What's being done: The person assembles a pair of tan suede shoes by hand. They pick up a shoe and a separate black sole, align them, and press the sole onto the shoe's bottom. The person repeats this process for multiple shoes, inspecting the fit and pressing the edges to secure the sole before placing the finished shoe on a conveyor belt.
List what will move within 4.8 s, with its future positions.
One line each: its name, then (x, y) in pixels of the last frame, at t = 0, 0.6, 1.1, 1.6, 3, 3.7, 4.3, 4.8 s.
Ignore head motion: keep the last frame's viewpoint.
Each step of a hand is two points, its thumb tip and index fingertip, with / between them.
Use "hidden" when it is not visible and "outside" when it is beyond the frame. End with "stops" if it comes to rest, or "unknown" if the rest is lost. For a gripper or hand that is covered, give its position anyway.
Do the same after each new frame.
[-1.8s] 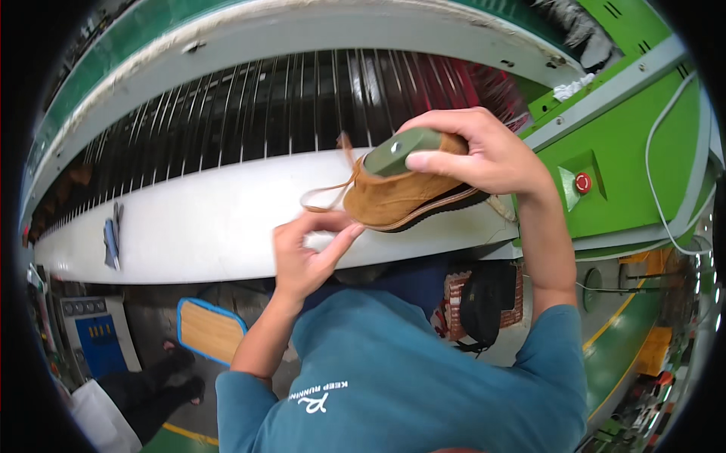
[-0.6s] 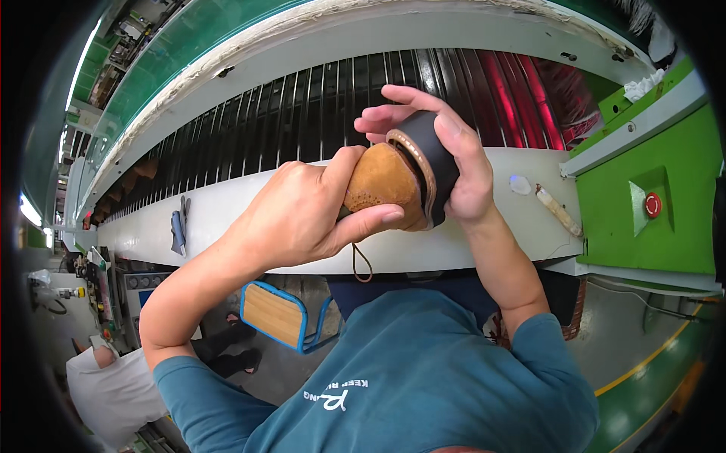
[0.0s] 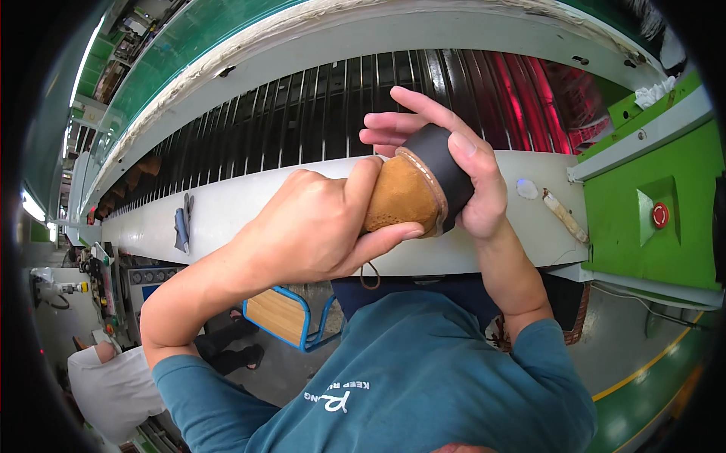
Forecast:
tan suede shoe with black sole: (414, 187) (418, 213) (412, 277) (399, 199) (368, 234) (381, 228) (316, 222) (402, 214)
left hand: (406, 239)/(373, 167) (409, 271)/(383, 194) (390, 312)/(406, 281) (393, 239)/(370, 169) (376, 259)/(359, 184) (365, 251)/(366, 187) (371, 282)/(327, 166) (385, 254)/(366, 189)
right hand: (463, 136)/(397, 92) (463, 198)/(396, 141) (477, 357)/(428, 294) (434, 170)/(403, 144) (389, 266)/(384, 212) (392, 249)/(392, 195) (447, 213)/(394, 183) (426, 263)/(441, 166)

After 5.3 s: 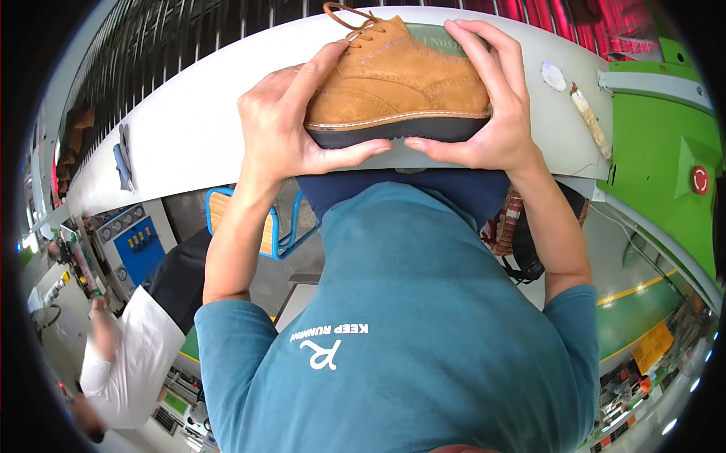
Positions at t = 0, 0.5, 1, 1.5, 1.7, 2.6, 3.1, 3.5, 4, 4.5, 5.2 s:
tan suede shoe with black sole: (397, 88) (397, 89) (413, 66) hidden hidden hidden hidden hidden hidden hidden hidden
black sole with tan rim: hidden hidden hidden hidden hidden hidden hidden hidden outside outside (433, 45)
left hand: (376, 137)/(347, 46) (378, 138)/(340, 47) (207, 84)/(222, 67) (243, 101)/(233, 101) (243, 98)/(235, 97) (245, 104)/(237, 103) (247, 104)/(239, 103) (256, 97)/(246, 95) (170, 63)/outside outside (408, 20)/outside
right hand: (417, 137)/(446, 25) (447, 127)/(468, 12) (493, 63)/(479, 39) unknown

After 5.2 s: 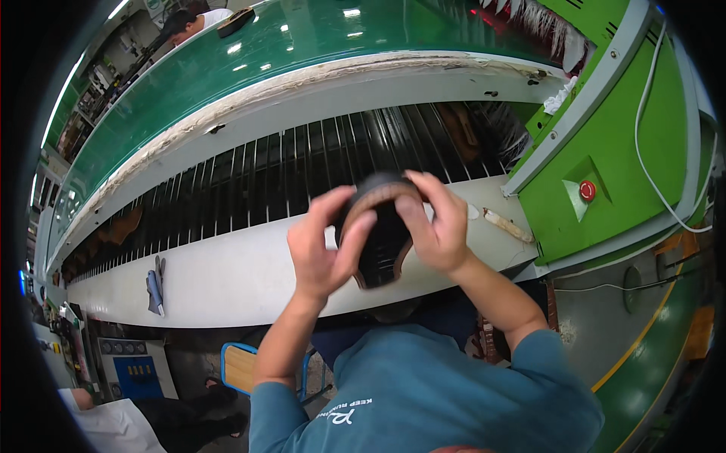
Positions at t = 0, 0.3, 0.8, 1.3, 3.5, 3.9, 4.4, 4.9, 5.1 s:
black sole with tan rim: (380, 226) (350, 226) (341, 235) (344, 235) (317, 238) (308, 219) (310, 245) (302, 256) (305, 252)
tan suede shoe upper on green last: (459, 130) (459, 130) (446, 120) (467, 136) (371, 251) (360, 265) (429, 217) stops
left hand: (369, 217)/(353, 195) (325, 174)/(325, 166) (283, 181)/(312, 180) (284, 178)/(311, 178) (227, 225)/(313, 168) (285, 224)/(316, 176) (235, 184)/(275, 192) (235, 194)/(271, 205) (230, 190)/(271, 200)
right hand: (392, 205)/(398, 178) (388, 153)/(393, 143) (443, 135)/(459, 114) (482, 118)/(472, 124) (398, 320)/(409, 236) (394, 334)/(399, 248) (430, 262)/(459, 209) stops

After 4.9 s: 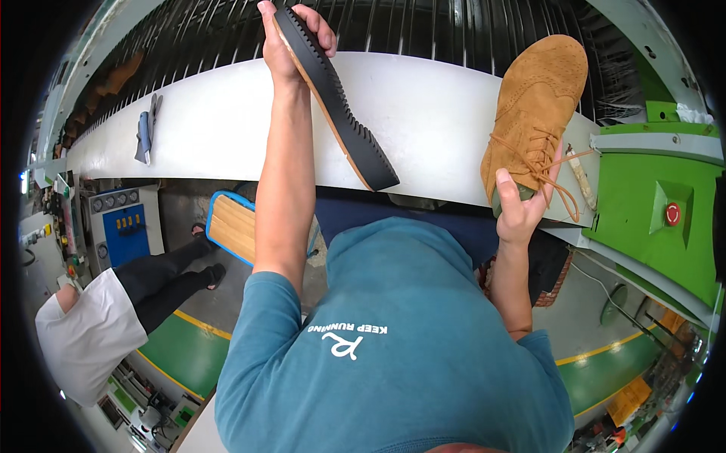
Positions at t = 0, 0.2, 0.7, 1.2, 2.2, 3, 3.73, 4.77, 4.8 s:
black sole with tan rim: (335, 102) (340, 98) (383, 84) (402, 75) (394, 47) (395, 46) (397, 48) (408, 55) (408, 55)
tan suede shoe upper on green last: (533, 122) (533, 122) (532, 119) (535, 120) (424, 168) (422, 168) (421, 169) (431, 177) (432, 176)
left hand: (263, 8)/(311, 29) (256, 4)/(313, 23) outside outside (449, 135)/outside (459, 129)/outside (458, 129)/outside (469, 148)/(452, 11) (468, 147)/(452, 11)
right hand: (503, 173)/(554, 131) (503, 173)/(555, 132) (506, 169)/(555, 130) (512, 164)/(552, 128) (415, 270)/(463, 160) (417, 269)/(462, 162) (414, 261)/(468, 165) (424, 270)/(466, 163) (423, 269)/(466, 162)

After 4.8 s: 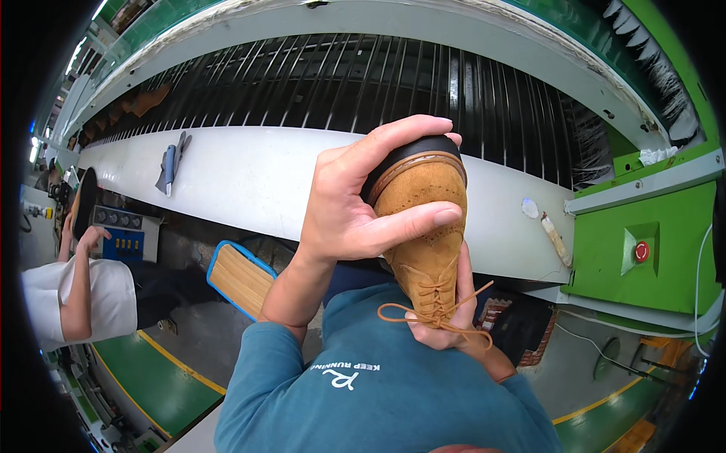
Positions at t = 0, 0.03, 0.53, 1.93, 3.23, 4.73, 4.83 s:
black sole with tan rim: (413, 154) (413, 154) (415, 162) (469, 164) (426, 214) (442, 146) (438, 148)
tan suede shoe upper on green last: (423, 240) (423, 240) (426, 234) (498, 210) (430, 248) (377, 170) (384, 167)
left hand: (448, 216)/(443, 123) (448, 215)/(443, 123) (443, 203)/(450, 131) (455, 181)/(457, 172) (403, 267)/(404, 199) (392, 187)/(376, 122) (397, 183)/(379, 128)
right hand: (414, 318)/(452, 233) (414, 318)/(452, 232) (413, 311)/(450, 222) (489, 259)/(498, 217) (474, 270)/(441, 238) (520, 103)/(430, 65) (503, 97)/(411, 68)

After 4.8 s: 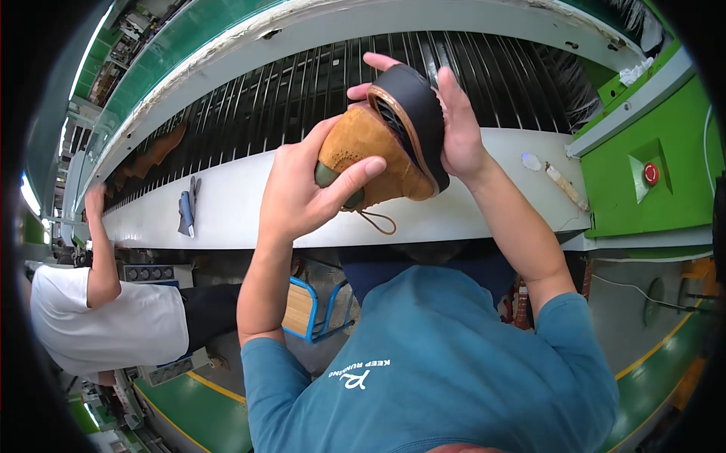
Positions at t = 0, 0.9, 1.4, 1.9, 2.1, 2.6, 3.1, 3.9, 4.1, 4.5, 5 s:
black sole with tan rim: (413, 125) (428, 119) (437, 117) (448, 109) (454, 104) (452, 93) (468, 146) (450, 135) (394, 175) (358, 220) (370, 216)
tan suede shoe upper on green last: (369, 155) (388, 147) (394, 143) (410, 135) (422, 134) (426, 130) (445, 188) (411, 151) (343, 171) (340, 190) (355, 191)
left hand: (383, 164)/(356, 123) (395, 161)/(366, 122) (400, 161)/(370, 121) (419, 156)/(383, 117) (426, 163)/(389, 118) (433, 168)/(392, 121) (444, 238)/(414, 153) (425, 180)/(386, 126) (322, 163)/(323, 130) (318, 218)/(306, 159) (354, 238)/(311, 162)
right hand: (451, 60)/(370, 63) (444, 67)/(388, 61) (443, 76)/(396, 57) (447, 76)/(406, 58) (450, 79)/(416, 58) (447, 91)/(419, 66) (482, 171)/(464, 137) (455, 105)/(416, 98) (411, 218)/(413, 88) (406, 201)/(383, 159) (396, 205)/(385, 156)

